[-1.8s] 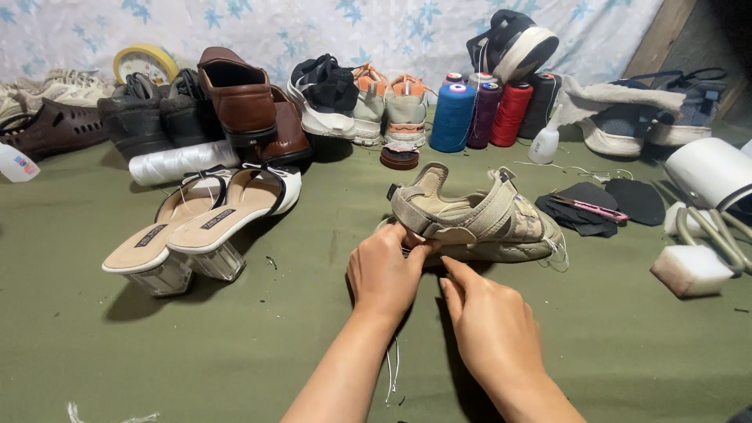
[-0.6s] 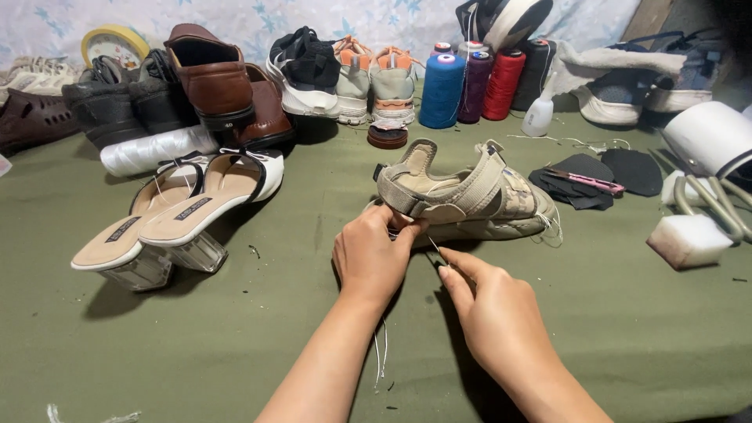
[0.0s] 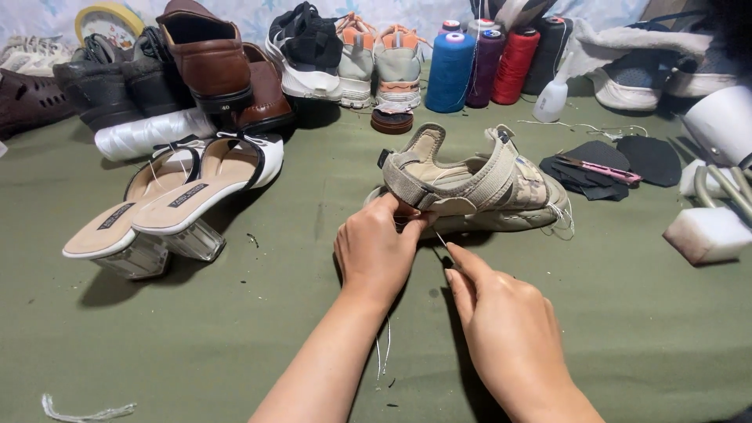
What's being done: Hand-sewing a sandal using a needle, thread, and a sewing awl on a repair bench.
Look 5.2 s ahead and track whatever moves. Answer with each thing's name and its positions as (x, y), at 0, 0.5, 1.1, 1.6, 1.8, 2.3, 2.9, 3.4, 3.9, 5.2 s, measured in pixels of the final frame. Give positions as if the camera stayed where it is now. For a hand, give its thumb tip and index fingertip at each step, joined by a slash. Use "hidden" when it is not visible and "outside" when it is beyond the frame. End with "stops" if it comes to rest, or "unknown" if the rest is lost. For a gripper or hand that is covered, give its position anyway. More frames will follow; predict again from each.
wooden-handled sewing awl: (444, 244) (454, 259) (586, 272) stops
long white sewing thread: (384, 347) (390, 322) (369, 246) (354, 234) (360, 231) (350, 245) (346, 248) (277, 280) (375, 234) (284, 279)
left hand: (425, 220)/(412, 218) (428, 214)/(415, 215) (380, 255)/(376, 234) (353, 242)/(354, 229) (328, 236)/(333, 230) (316, 261)/(309, 274) (314, 246)/(300, 229) (390, 228)/(383, 213) (386, 240)/(380, 225) (393, 237)/(392, 226)
right hand: (453, 279)/(451, 251) (470, 295)/(464, 266) (475, 260)/(489, 243) (443, 251)/(446, 241) (451, 244)/(449, 244) (443, 250)/(451, 241) (448, 241)/(450, 252) (448, 243)/(445, 246) (448, 251)/(450, 240) (435, 244)/(438, 237)

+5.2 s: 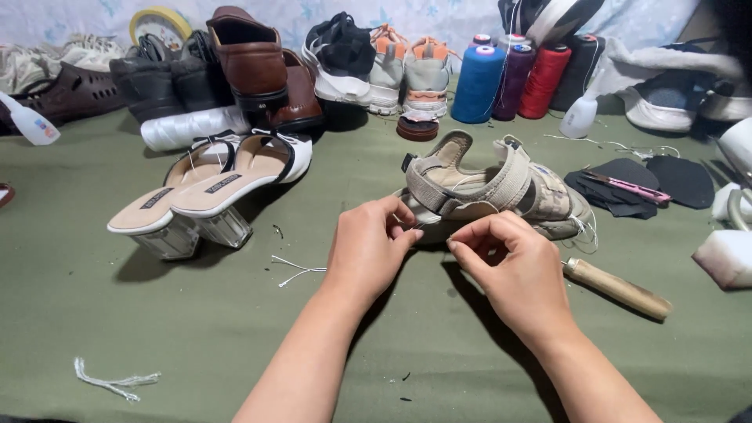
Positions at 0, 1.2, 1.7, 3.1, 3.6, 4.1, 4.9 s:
wooden-handled sewing awl: (605, 283) (605, 283) (605, 283) (468, 243) (492, 250) (557, 236) (635, 218)
long white sewing thread: (305, 270) (396, 241) (397, 240) (404, 234) (411, 236) (537, 237) (560, 299)
left hand: (413, 238)/(412, 228) (386, 222)/(391, 216) (388, 231)/(392, 228) (397, 218)/(392, 225) (389, 215)/(385, 223) stops
right hand: (454, 247)/(457, 240) (465, 246)/(464, 239) (509, 254)/(517, 230) (480, 253)/(479, 259) (507, 258)/(506, 260) (734, 206)/(735, 202) (649, 224)/(648, 225)

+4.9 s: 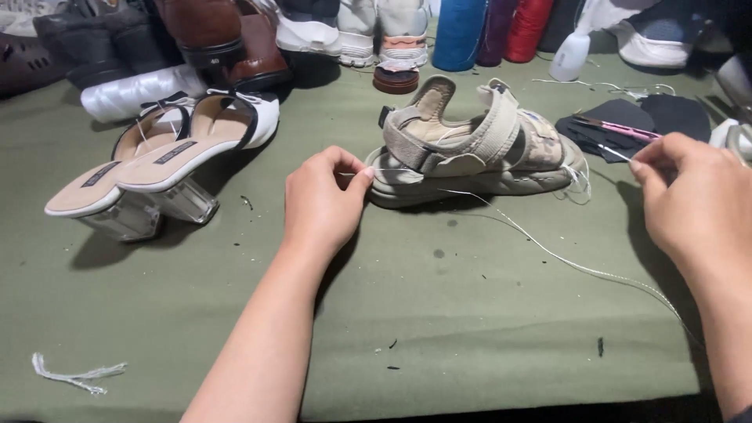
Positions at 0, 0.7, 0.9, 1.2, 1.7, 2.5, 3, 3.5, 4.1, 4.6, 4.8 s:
wooden-handled sewing awl: (625, 157) (591, 169) (648, 208) stops
long white sewing thread: (546, 249) (535, 245) (551, 258) (564, 265) (464, 235) (542, 92) (480, 58) (457, 87) (404, 31) (394, 66) (459, 159)
white wax block: (719, 197) (719, 197) (719, 197) (721, 146) (687, 173) stops
left hand: (367, 172)/(363, 180) (328, 141)/(327, 147) (313, 157)/(326, 157) (301, 149)/(331, 151) (261, 147)/(294, 132) (314, 48)/(322, 44) outside outside outside outside outside
right hand: (638, 166)/(637, 167) (600, 180)/(616, 168) (703, 173)/(717, 149) (678, 144)/(698, 99) (483, 222)/(461, 228) (571, 58)/(529, 26) outside outside outside outside/(446, 11) outside/(572, 63)

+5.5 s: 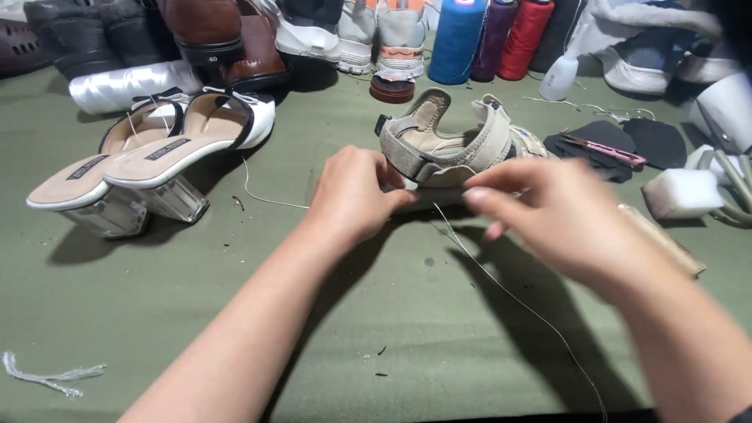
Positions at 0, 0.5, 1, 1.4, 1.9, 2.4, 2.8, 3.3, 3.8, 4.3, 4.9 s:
beige strap sandal: (461, 150) (461, 159) (461, 159) (461, 159) (461, 159) (461, 159) (461, 159) (444, 145) (471, 161) (459, 161) (459, 161)
long white sewing thread: (499, 286) (459, 217) (502, 230) (495, 247) (495, 231) (519, 226) (565, 163) (449, 202) (253, 231) (535, 205) outside
frayed white thread scrap: (51, 377) (51, 377) (51, 377) (51, 377) (51, 377) (91, 391) (31, 296) stops
left hand: (411, 195)/(394, 187) (310, 204)/(304, 220) (391, 193)/(377, 178) (372, 208)/(355, 220) (78, 262)/(93, 256) (110, 346)/(76, 366) (370, 213)/(342, 183) (419, 191)/(374, 149) (396, 221)/(381, 174) (348, 179)/(349, 179) (406, 33)/outside
right hand: (470, 202)/(467, 191) (474, 229)/(458, 248) (538, 247)/(522, 278) (539, 251)/(520, 283) (566, 261)/(547, 283) (621, 245)/(603, 260) (647, 143)/(635, 179) (452, 167)/(451, 150) (443, 223)/(443, 217) (611, 145)/(588, 116) (570, 21)/(580, 11)

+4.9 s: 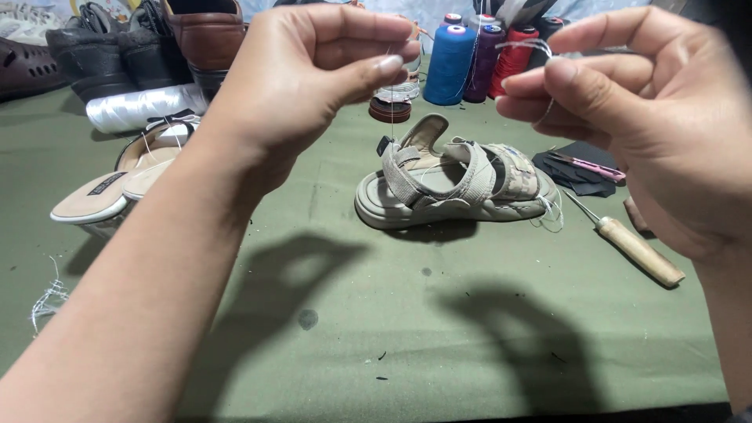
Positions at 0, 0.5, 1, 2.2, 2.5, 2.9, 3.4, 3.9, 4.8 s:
long white sewing thread: (535, 47) (490, 34) (496, 51) (487, 65) (468, 234) (484, 289) (481, 292) (479, 293) (453, 89)
left hand: (410, 70)/(415, 31) (410, 28)/outside outside outside/(431, 1) (250, 87)/(236, 87) (379, 210)/(375, 206) (389, 197)/(385, 201) (379, 190)/(377, 194) (417, 72)/(428, 57)
right hand: (550, 61)/(560, 52) (519, 47)/(533, 48) outside outside/(489, 15) (573, 192)/(569, 209) (513, 192)/(507, 163) (438, 243)/(442, 238) (444, 236)/(438, 238) (480, 68)/(474, 39)

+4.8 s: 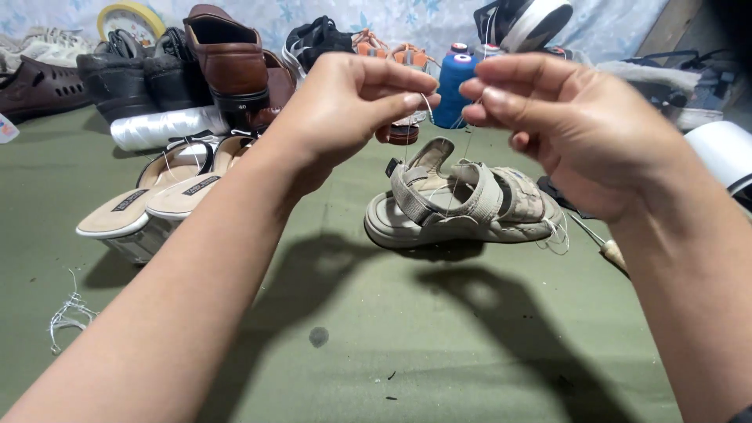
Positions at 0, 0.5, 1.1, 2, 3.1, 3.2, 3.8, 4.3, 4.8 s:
long white sewing thread: (461, 123) (456, 70) (479, 73) (453, 328) (453, 328) (453, 326) (415, 256) (370, 375) (356, 394)
left hand: (426, 106)/(437, 92) (449, 63)/(455, 39) outside (401, 243)/(396, 214) (413, 242)/(404, 226) (415, 234)/(413, 230) (414, 222)/(401, 226) (428, 235)/(417, 224) (433, 244)/(422, 217)
right hand: (485, 103)/(480, 76) (500, 63)/outside outside (516, 172)/(502, 212) (473, 234)/(474, 224) (449, 249)/(449, 239) (411, 262)/(390, 275) (362, 294)/(361, 322) (350, 313)/(358, 346)

